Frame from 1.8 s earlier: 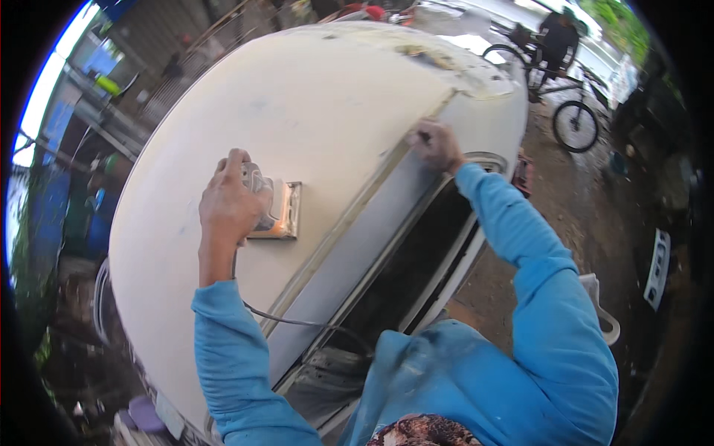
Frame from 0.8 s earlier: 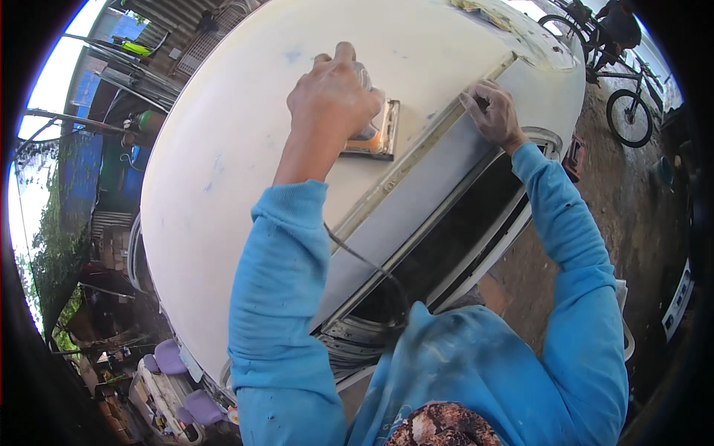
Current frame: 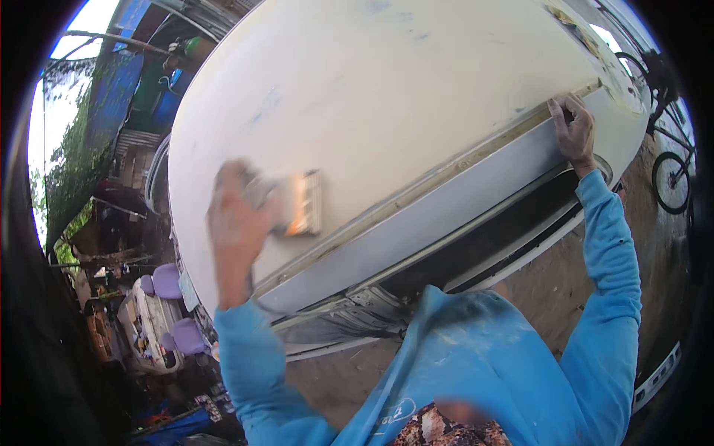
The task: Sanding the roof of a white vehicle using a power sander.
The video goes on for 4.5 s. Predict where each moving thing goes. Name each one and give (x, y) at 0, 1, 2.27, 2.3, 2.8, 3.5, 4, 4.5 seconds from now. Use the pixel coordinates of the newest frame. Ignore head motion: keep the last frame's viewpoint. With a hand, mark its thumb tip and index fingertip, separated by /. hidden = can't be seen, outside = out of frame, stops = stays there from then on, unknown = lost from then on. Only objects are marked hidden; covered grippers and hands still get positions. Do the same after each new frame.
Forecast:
orange and grey corded palm sander: (288, 203) (222, 201) (532, 11) (536, 14) (542, 13) (567, 40) outside outside
left hand: (272, 195)/(245, 167) (198, 183)/(185, 169) (550, 2)/outside (553, 5)/outside (554, 4)/outside (572, 29)/(573, 6) outside outside
right hand: (554, 100)/(560, 111) (540, 87)/(552, 94) (548, 127)/(560, 133) (548, 127)/(560, 134) (549, 124)/(560, 132) (548, 123)/(558, 131) (561, 121)/(566, 104) (564, 120)/(568, 105)

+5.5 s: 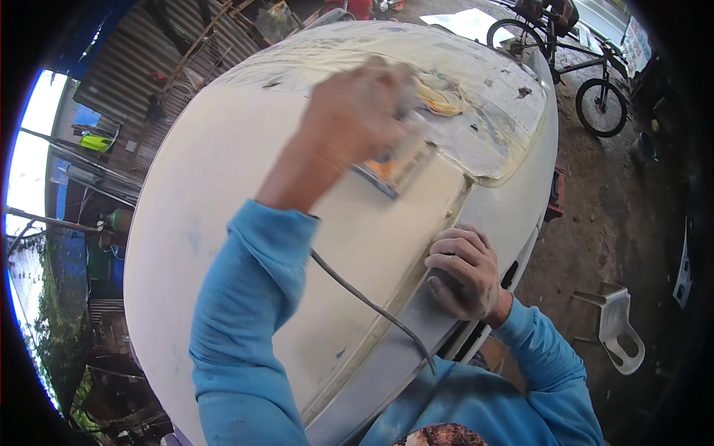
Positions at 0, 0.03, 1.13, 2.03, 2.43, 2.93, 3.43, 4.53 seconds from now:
orange and grey corded palm sander: (396, 153) (405, 161) (245, 108) (241, 105) (233, 106) (251, 100) (283, 93) (346, 119)
left hand: (401, 123)/(399, 68) (412, 131)/(411, 74) (242, 86)/(236, 64) (234, 89)/(242, 63) (241, 83)/(231, 64) (251, 82)/(243, 56) (286, 73)/(286, 43) (358, 91)/(358, 52)
right hand: (435, 280)/(433, 262) (435, 280)/(433, 262) (444, 295)/(440, 272) (445, 299)/(443, 276) (442, 293)/(438, 270) (428, 288)/(428, 269) (437, 284)/(432, 266) (437, 279)/(431, 263)

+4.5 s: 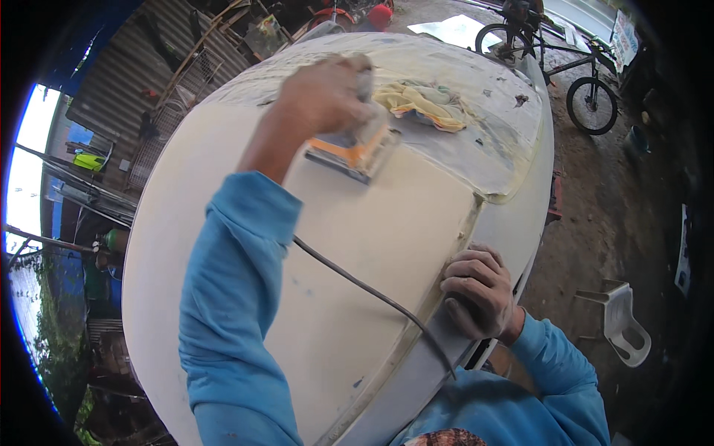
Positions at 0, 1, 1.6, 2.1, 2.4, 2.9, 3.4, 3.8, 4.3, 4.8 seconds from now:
orange and grey corded palm sander: (351, 139) (458, 212) (346, 372) (446, 224) (420, 282) (393, 325) (419, 248) (321, 371) (394, 188) (310, 367)
left hand: (364, 110)/(361, 68) (470, 167)/(474, 117) (341, 387)/(333, 340) (452, 194)/(453, 132) (407, 271)/(417, 206) (373, 322)/(385, 266) (407, 227)/(412, 163) (306, 375)/(303, 334) (394, 163)/(393, 109) (297, 375)/(294, 337)
right hand: (452, 301)/(447, 286) (457, 292)/(453, 281) (456, 285)/(458, 284) stops

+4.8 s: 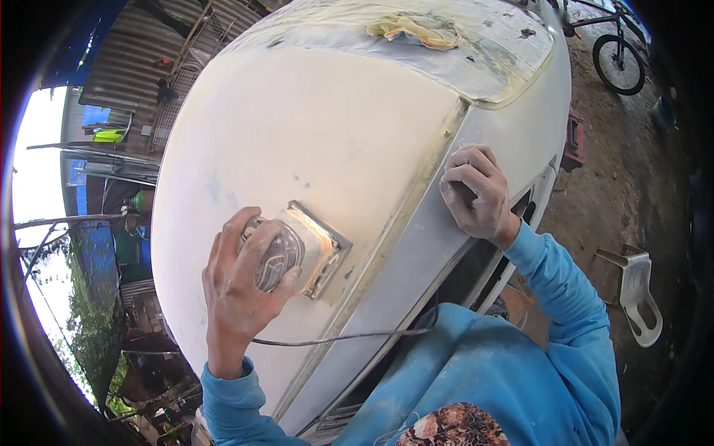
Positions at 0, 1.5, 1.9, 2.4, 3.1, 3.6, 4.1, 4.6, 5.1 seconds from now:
orange and grey corded palm sander: (297, 250) (227, 309) (217, 324) (218, 304) (350, 197) (415, 112) (411, 86) (405, 91) (403, 87)
left hand: (286, 262)/(280, 214) (212, 304)/(190, 280) (203, 320)/(182, 300) (205, 301)/(184, 279) (345, 160)/(302, 119) (257, 304)/(243, 285) (268, 325)/(254, 313) stops
right hand: (448, 184)/(450, 180) (326, 229)/(364, 168) (348, 178)/(386, 122) (365, 141)/(406, 91) (353, 189)/(357, 121) (389, 94)/(379, 47) (388, 73)/(382, 34) (393, 83)/(380, 41) (385, 79)/(375, 36)

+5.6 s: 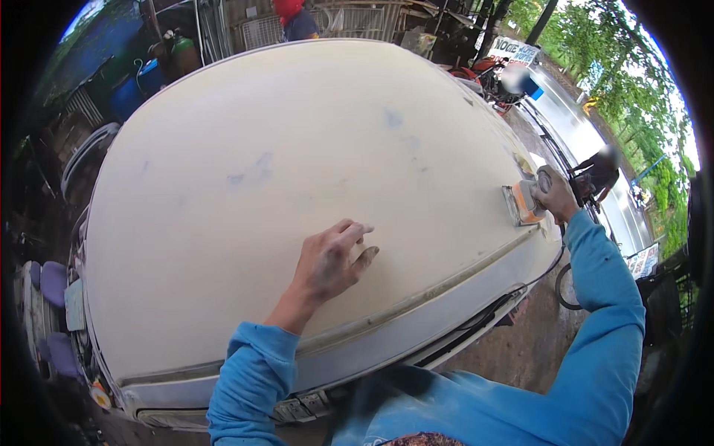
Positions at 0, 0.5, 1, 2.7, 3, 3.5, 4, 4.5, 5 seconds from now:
orange and grey corded palm sander: (525, 201) (530, 201) (530, 202) (538, 208) (517, 219) (535, 207) (498, 225) (537, 210) (478, 222)
left hand: (371, 253)/(368, 233) (365, 252)/(365, 231) (360, 254)/(363, 231) (359, 256)/(364, 231) (357, 257)/(361, 231) (351, 256)/(357, 231) (342, 255)/(347, 231) (347, 256)/(351, 233) (333, 251)/(339, 231)
right hand: (535, 194)/(539, 174) (535, 186)/(544, 175) (536, 193)/(542, 176) (543, 199)/(550, 184) (529, 212)/(534, 189) (540, 195)/(545, 181) (507, 215)/(511, 192) (543, 196)/(550, 183) (482, 212)/(485, 186)

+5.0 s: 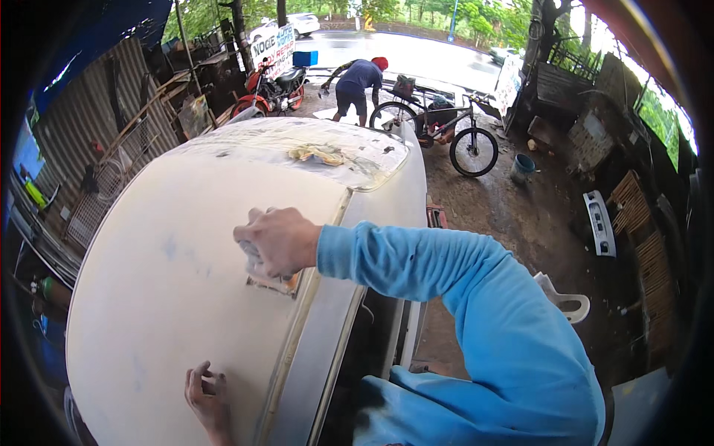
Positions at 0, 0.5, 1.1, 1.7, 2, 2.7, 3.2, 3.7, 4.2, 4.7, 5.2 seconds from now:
orange and grey corded palm sander: (272, 271) (321, 193) (292, 266) (327, 185) (295, 249) (327, 189) (288, 257) (332, 182) (324, 183) (332, 178) (319, 191)
right hand: (265, 263)/(251, 239) (309, 180)/(309, 159) (281, 264)/(266, 234) (312, 175)/(314, 151) (291, 239)/(274, 211) (319, 179)/(314, 156) (287, 249)/(266, 223) (330, 169)/(324, 149) (322, 173)/(312, 151) (330, 166)/(323, 146) (318, 178)/(308, 158)

